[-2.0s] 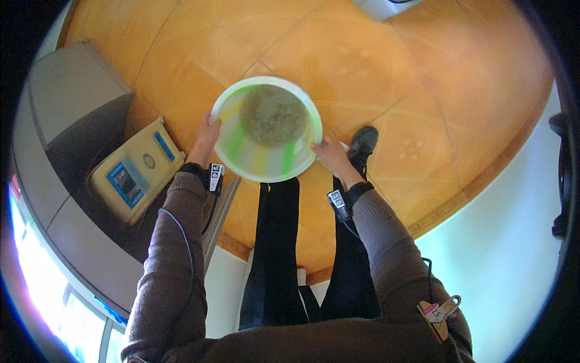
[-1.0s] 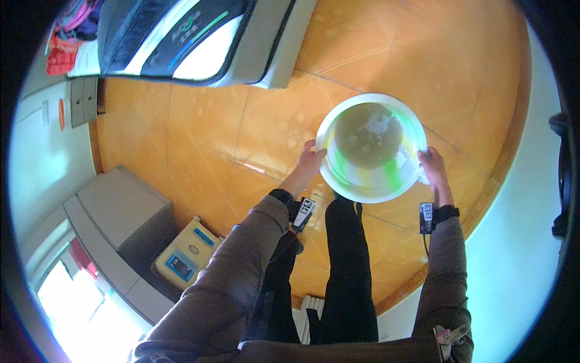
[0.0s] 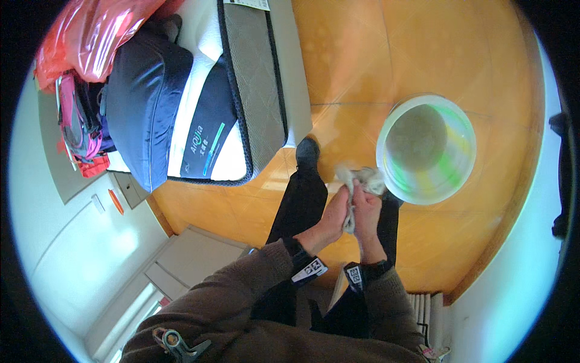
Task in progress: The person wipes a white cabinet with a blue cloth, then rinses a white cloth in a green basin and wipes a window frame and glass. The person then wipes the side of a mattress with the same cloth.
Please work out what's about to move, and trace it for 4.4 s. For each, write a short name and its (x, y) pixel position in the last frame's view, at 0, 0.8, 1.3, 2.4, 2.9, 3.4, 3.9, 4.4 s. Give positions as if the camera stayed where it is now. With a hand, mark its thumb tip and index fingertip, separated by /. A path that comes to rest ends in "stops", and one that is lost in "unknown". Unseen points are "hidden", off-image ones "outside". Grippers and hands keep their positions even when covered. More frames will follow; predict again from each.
white cloth: (359, 184) (298, 104) (308, 100) (313, 116) (303, 89) (299, 25) (307, 82) (293, 15)
left hand: (346, 184)/(358, 183) (300, 178)/(294, 175) (333, 192)/(328, 189) (331, 158)/(331, 139) (267, 31)/(272, 29) (330, 9)/(333, 6) outside outside
right hand: (356, 182)/(351, 200) (295, 106)/(297, 91) (304, 97)/(305, 89) (297, 121)/(304, 108) (290, 96)/(295, 85) (277, 17)/(276, 12) (292, 74)/(295, 70) outside

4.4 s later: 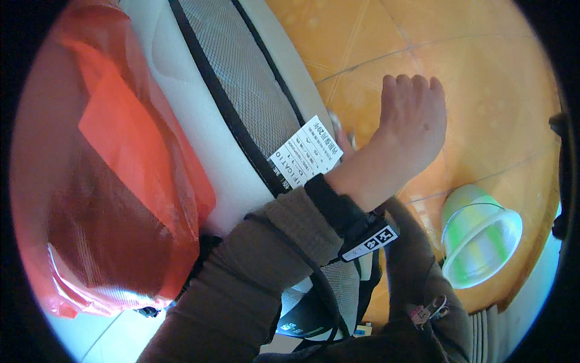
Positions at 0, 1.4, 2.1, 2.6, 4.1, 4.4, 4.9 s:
green and yellow striped plastic bucket: (479, 236) (479, 236) (479, 236) (473, 241) outside outside outside
white cloth: (337, 124) (368, 231) (454, 296) (481, 273) hidden (514, 27) (465, 49)
left hand: (438, 112)/(426, 94) (366, 203)/(375, 183) (420, 243)/(415, 223) (453, 230)/(443, 210) outside outside outside
right hand: (303, 77)/(299, 66) (367, 234)/(361, 226) (468, 294)/(461, 284) (488, 258)/(488, 249) unknown

